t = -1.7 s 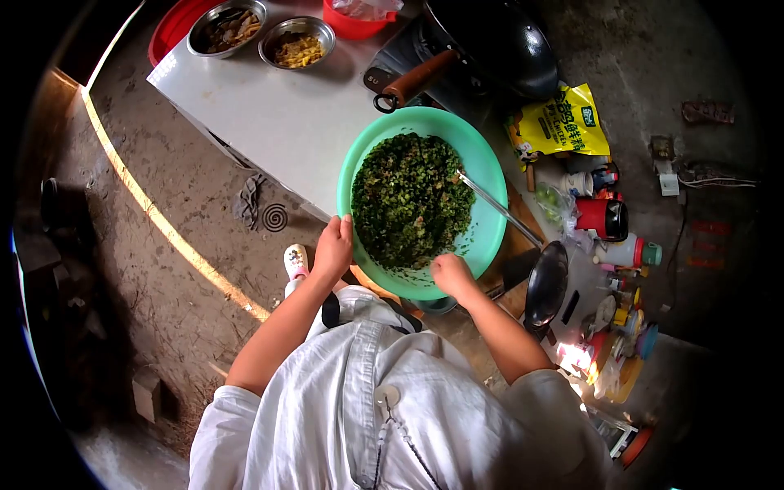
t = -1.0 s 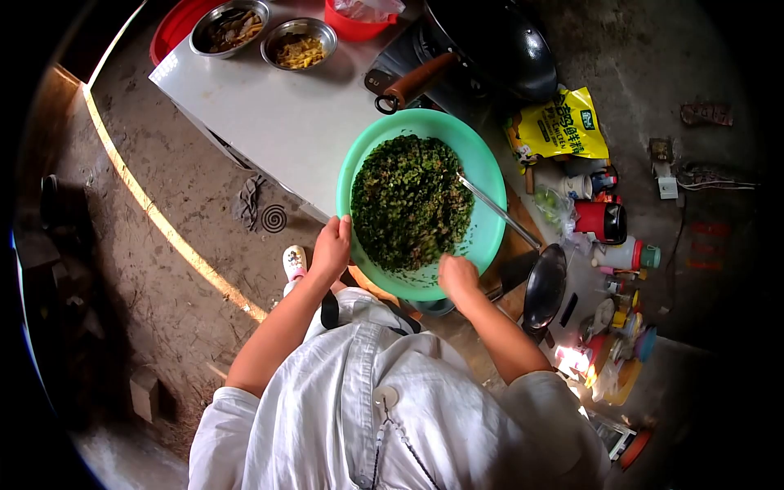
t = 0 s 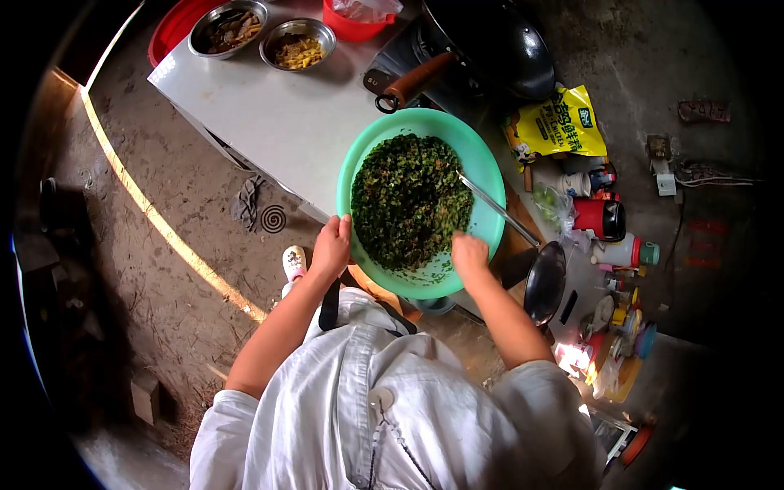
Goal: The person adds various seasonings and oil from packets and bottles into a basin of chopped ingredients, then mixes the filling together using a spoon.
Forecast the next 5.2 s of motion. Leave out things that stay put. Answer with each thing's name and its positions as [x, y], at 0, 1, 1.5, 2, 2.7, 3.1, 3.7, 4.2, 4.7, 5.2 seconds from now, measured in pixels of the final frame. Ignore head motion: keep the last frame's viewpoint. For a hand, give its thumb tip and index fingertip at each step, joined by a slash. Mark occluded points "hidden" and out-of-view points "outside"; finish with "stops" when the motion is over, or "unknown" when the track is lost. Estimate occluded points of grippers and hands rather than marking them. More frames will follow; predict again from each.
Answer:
small metal spoon: [452, 232] [471, 219] [408, 238] [426, 261] [448, 238] [441, 190] [444, 211] [424, 236] [453, 240] [430, 211]
left hand: [347, 215]/[348, 229] [347, 214]/[349, 231] [348, 218]/[354, 231] [360, 252]/[369, 260] [350, 225]/[350, 232] [352, 218]/[353, 224] [364, 248]/[367, 252] [361, 249]/[362, 255] [361, 249]/[361, 256] [365, 257]/[365, 265]
right hand: [457, 244]/[459, 243] [481, 229]/[482, 230] [421, 246]/[419, 253] [436, 279]/[436, 282] [457, 257]/[456, 260] [454, 212]/[453, 215] [451, 231]/[448, 230] [435, 249]/[432, 251] [459, 261]/[457, 262] [441, 220]/[439, 226]

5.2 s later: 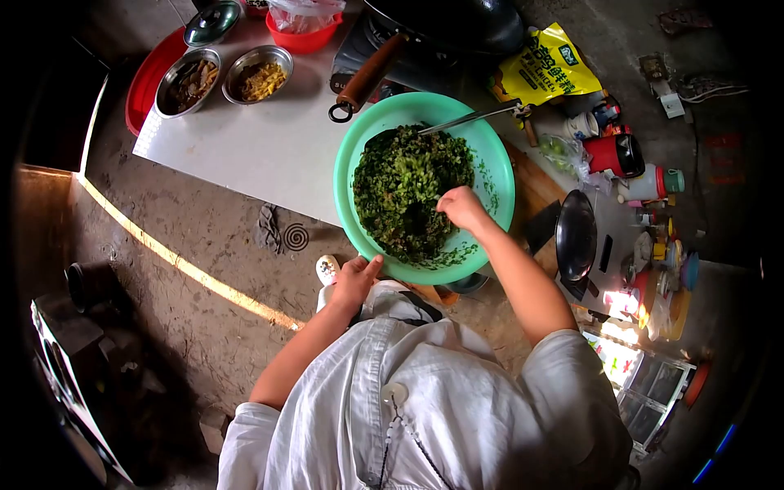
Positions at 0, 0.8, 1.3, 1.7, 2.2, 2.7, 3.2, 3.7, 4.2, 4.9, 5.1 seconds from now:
small metal spoon: [431, 196] [451, 197] [416, 233] [458, 231] [456, 210] [431, 183] [399, 184] [410, 167] [439, 169] [440, 219] [465, 167]
right hand: [444, 202]/[445, 209] [462, 211]/[461, 216] [430, 229]/[429, 234] [468, 245]/[467, 248] [466, 227]/[467, 229] [449, 212]/[448, 206] [428, 211]/[425, 202] [435, 194]/[436, 193] [454, 184]/[453, 183] [458, 218]/[458, 218] [479, 179]/[479, 181]

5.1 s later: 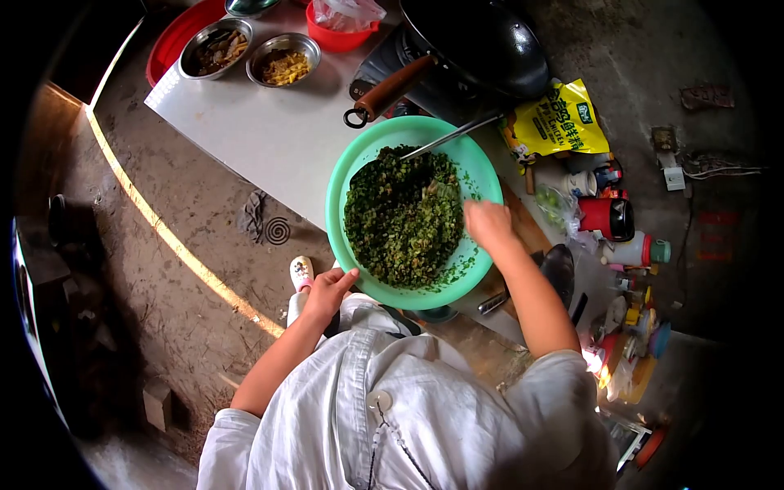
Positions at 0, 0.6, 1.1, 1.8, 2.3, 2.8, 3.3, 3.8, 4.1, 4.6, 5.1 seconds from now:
long-handled steel ladle: [426, 147] [426, 147] [426, 147] [426, 147] [426, 147] [426, 147] [426, 147] [426, 147] [426, 147] [426, 147] [442, 171]
small metal spoon: [461, 200] [466, 174] [459, 165] [434, 234] [426, 239] [418, 227] [420, 231] [438, 222] [422, 246] [412, 270] [412, 270]
left hand: [357, 267]/[359, 281] [352, 271]/[357, 277] [356, 270]/[359, 276] [357, 268]/[356, 270] [330, 208]/[333, 218] [330, 209]/[332, 220] [330, 209]/[333, 219] [333, 199]/[335, 211] [331, 191]/[333, 195] [328, 188]/[331, 194] [325, 200]/[335, 216]
right hand: [472, 214]/[471, 216] [476, 193]/[475, 195] [469, 189]/[468, 192] [457, 246]/[456, 245] [441, 248]/[442, 253] [443, 246]/[443, 247] [447, 255]/[447, 258] [459, 250]/[461, 255] [450, 274]/[448, 266] [450, 253]/[462, 267] [494, 180]/[493, 177]

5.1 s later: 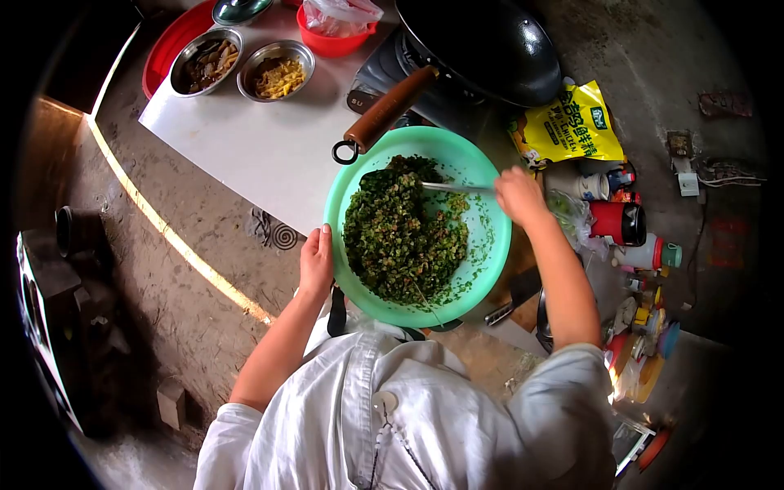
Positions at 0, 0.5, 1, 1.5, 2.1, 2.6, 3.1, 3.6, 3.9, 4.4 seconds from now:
long-handled steel ladle: [447, 187] [496, 214] [442, 194] [459, 266] [477, 238] [443, 241] stops
small metal spoon: [423, 298] [423, 298] [423, 298] [423, 298] [423, 298] [419, 291] [426, 274] [391, 202] [405, 260] [431, 236]
left hand: [325, 225]/[336, 239] [325, 213]/[332, 231] [326, 203]/[330, 222] [325, 202]/[330, 222] [324, 203]/[330, 223] [324, 211]/[330, 232] stops
right hand: [502, 197]/[501, 193] [528, 274]/[536, 256] [499, 222]/[502, 212] [519, 324]/[517, 302] [512, 285]/[509, 262] [439, 310]/[437, 304] [456, 273]/[458, 273] [405, 202]/[409, 206] [430, 273]/[431, 271] [448, 251]/[451, 259]

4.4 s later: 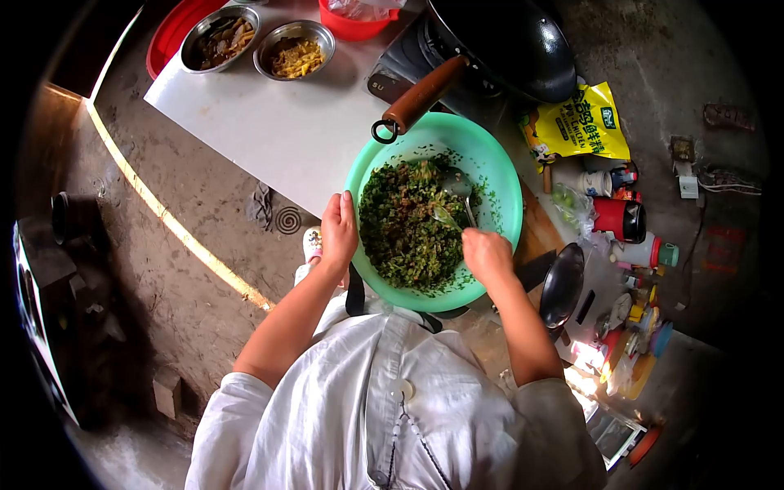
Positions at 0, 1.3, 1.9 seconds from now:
small metal spoon: [451, 222] [419, 223] [453, 213]
right hand: [467, 237]/[468, 245] [433, 236]/[437, 242] [468, 226]/[468, 232]

